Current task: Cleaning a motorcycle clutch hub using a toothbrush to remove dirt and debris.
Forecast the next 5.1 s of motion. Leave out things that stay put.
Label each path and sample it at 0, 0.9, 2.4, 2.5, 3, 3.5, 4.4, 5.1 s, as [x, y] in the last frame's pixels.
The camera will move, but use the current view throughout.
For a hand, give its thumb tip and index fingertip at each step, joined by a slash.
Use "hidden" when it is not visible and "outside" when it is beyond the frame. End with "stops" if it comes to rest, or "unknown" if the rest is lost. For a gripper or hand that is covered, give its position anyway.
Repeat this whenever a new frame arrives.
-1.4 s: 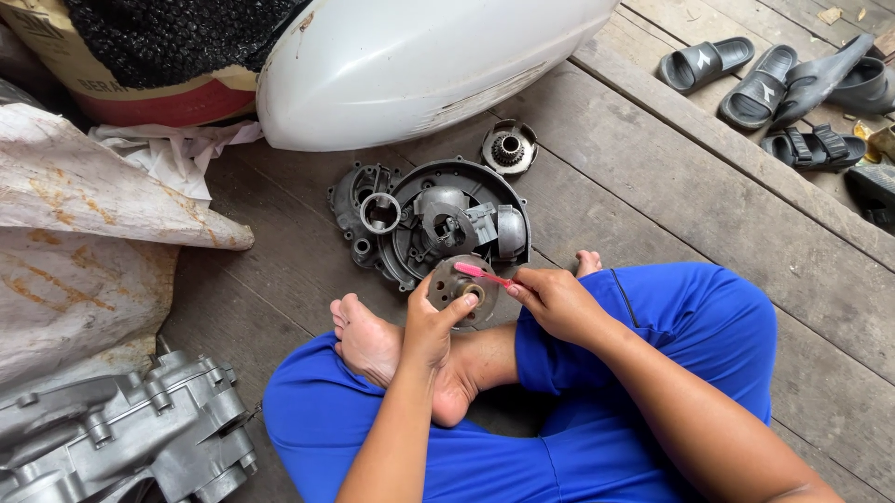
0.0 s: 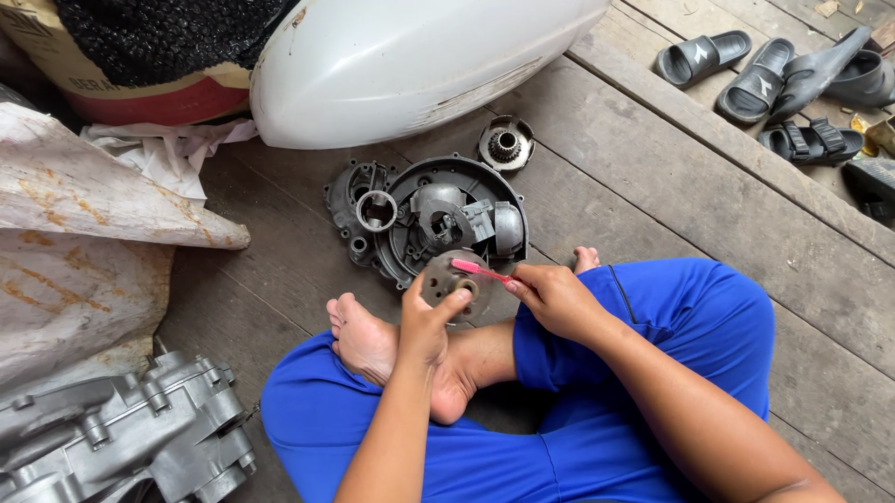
pink toothbrush: [487, 272] [487, 276] [487, 278] [486, 279] [486, 279] [485, 277] [487, 279] [486, 297]
left hand: [477, 294]/[457, 269] [480, 296]/[461, 274] [483, 297]/[463, 272] [483, 297]/[463, 270] [484, 297]/[463, 266] [480, 293]/[460, 267] [481, 295]/[457, 272] [466, 284]/[432, 260]
right hand: [511, 281]/[520, 294] [510, 285]/[518, 294] [511, 287]/[519, 296] [511, 287]/[518, 296] [510, 289]/[519, 297] [511, 287]/[518, 294] [511, 288]/[517, 298] [503, 300]/[512, 304]

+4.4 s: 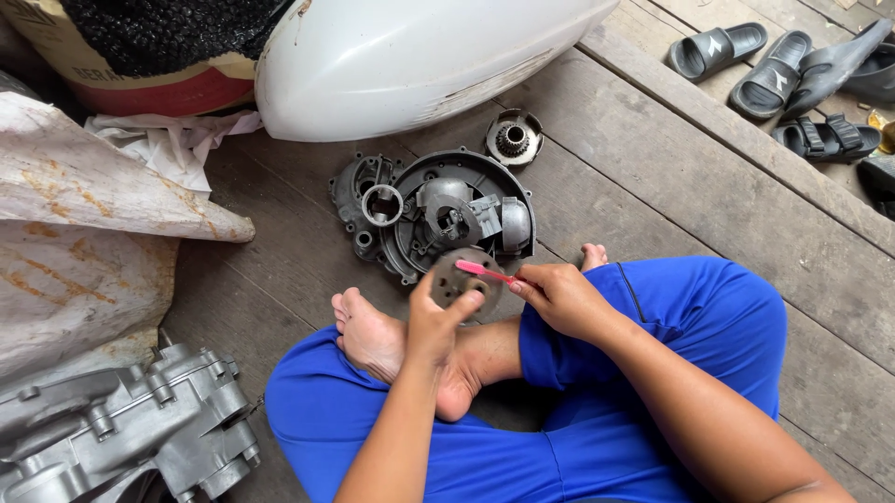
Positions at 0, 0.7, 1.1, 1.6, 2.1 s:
round perforated metal clutch hub: [464, 284] [449, 269] [434, 267] [445, 265] [452, 269]
pink toothbrush: [491, 274] [490, 293] [487, 282] [489, 285] [486, 293]
left hand: [485, 291]/[461, 267] [469, 279]/[435, 254] [453, 269]/[425, 256] [462, 270]/[434, 252] [465, 273]/[440, 258]

